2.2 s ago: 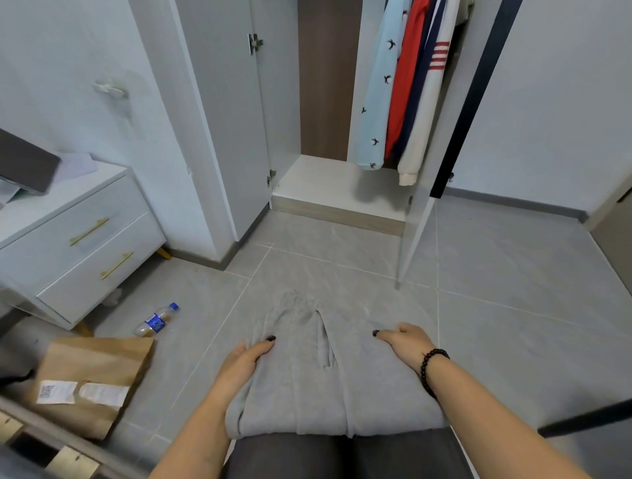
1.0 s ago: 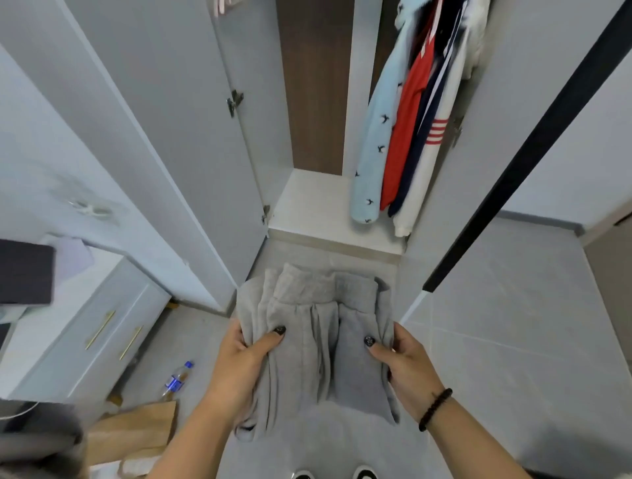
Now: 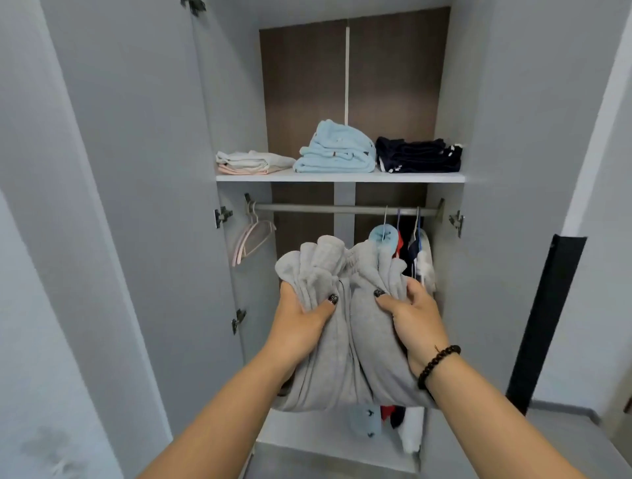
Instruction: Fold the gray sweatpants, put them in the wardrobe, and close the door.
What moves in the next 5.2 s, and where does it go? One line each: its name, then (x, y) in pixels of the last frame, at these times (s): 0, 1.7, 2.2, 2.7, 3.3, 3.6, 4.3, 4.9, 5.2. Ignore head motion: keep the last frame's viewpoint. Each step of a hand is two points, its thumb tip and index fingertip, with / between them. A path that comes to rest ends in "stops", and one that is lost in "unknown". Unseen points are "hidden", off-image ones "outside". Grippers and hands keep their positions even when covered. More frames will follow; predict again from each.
gray sweatpants: (351, 331) (347, 148) (349, 148) (345, 162) (341, 141) (347, 137) stops
plain white wardrobe door: (153, 217) (153, 217) (153, 217) (153, 217) (153, 217) (153, 217) (153, 217) (93, 164) (121, 168)
right hand: (377, 294)/(381, 276) (363, 121)/(366, 125) (348, 115)/(349, 112) (338, 137)/(340, 134) (326, 140)/(329, 145) (298, 164)/(301, 156) (186, 231)/(179, 222) (150, 214)/(110, 207) (186, 211)/(143, 204)

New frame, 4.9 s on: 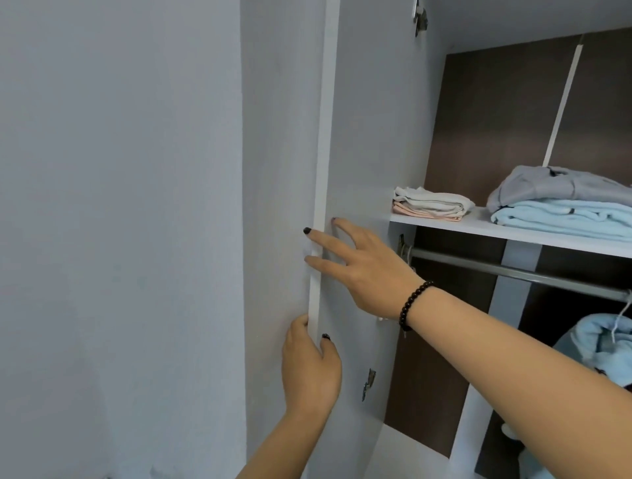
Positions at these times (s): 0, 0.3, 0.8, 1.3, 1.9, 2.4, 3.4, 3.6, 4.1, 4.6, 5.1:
plain white wardrobe door: (355, 217) (383, 227) (446, 230) (463, 232) (465, 227) (474, 232) (501, 256) stops
left hand: (323, 333)/(313, 313) (369, 350)/(358, 328) (508, 366)/(445, 293) (563, 338)/(497, 286) (559, 320)/(499, 278) (560, 312)/(504, 274) outside unknown
right hand: (360, 275)/(318, 259) (406, 280)/(360, 264) (545, 289)/(504, 272) (614, 304)/(572, 266) (606, 294)/(575, 249) (591, 297)/(573, 250) outside unknown

